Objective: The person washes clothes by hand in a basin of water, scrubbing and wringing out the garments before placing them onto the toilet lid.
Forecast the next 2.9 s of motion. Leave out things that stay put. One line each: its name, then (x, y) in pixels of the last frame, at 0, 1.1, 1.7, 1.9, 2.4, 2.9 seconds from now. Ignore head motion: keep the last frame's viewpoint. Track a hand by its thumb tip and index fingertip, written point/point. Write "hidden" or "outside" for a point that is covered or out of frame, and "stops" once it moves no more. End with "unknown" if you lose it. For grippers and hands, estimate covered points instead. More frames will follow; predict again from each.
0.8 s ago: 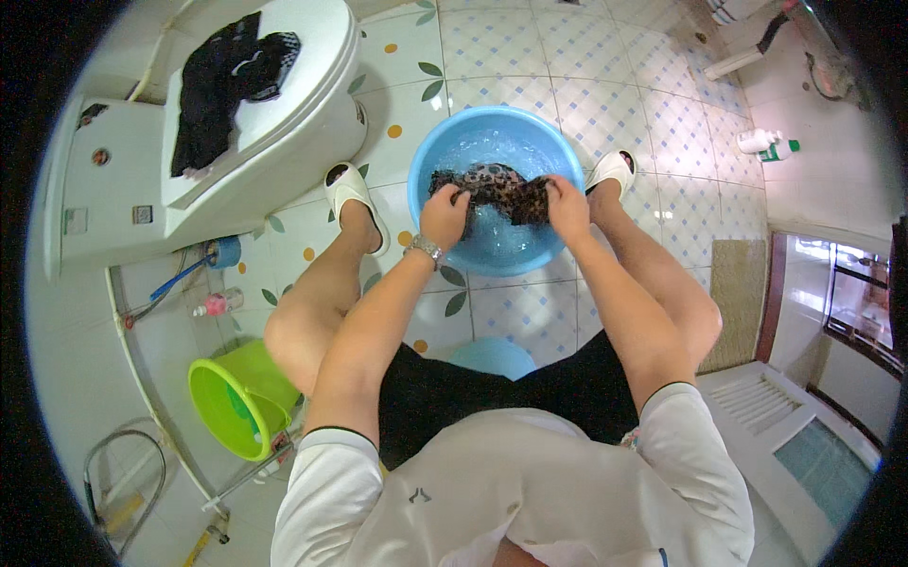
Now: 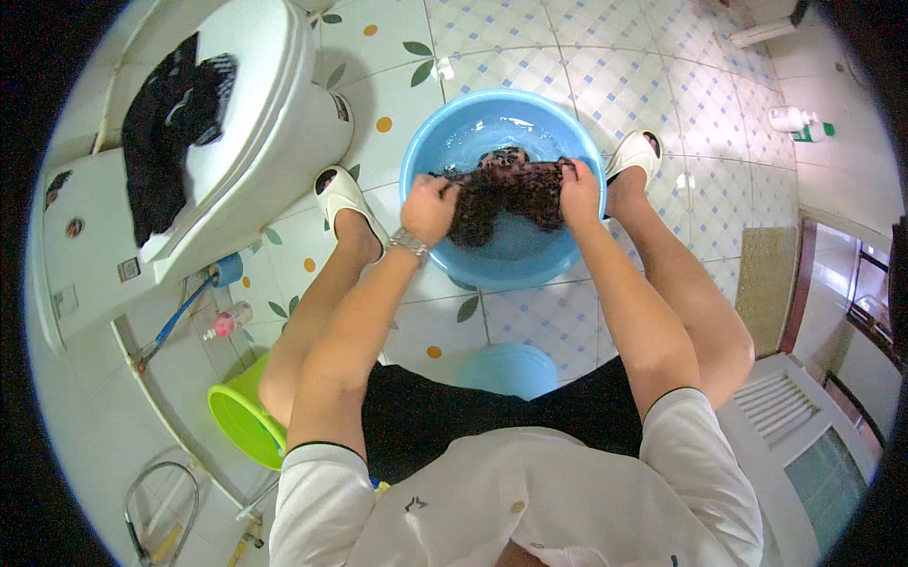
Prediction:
leopard-print garment: (504, 191) (467, 234) (478, 216) (460, 257) (512, 202) (422, 190)
left hand: (452, 181)/(443, 179) (500, 206)/(500, 193) (438, 172)/(440, 154) (477, 181)/(477, 145) (440, 214)/(460, 161) (332, 149)/(338, 128)
right hand: (566, 165)/(567, 158) (556, 232)/(531, 192) (528, 186)/(522, 168) (477, 205)/(467, 160) (469, 271)/(478, 207) (484, 258)/(483, 231)

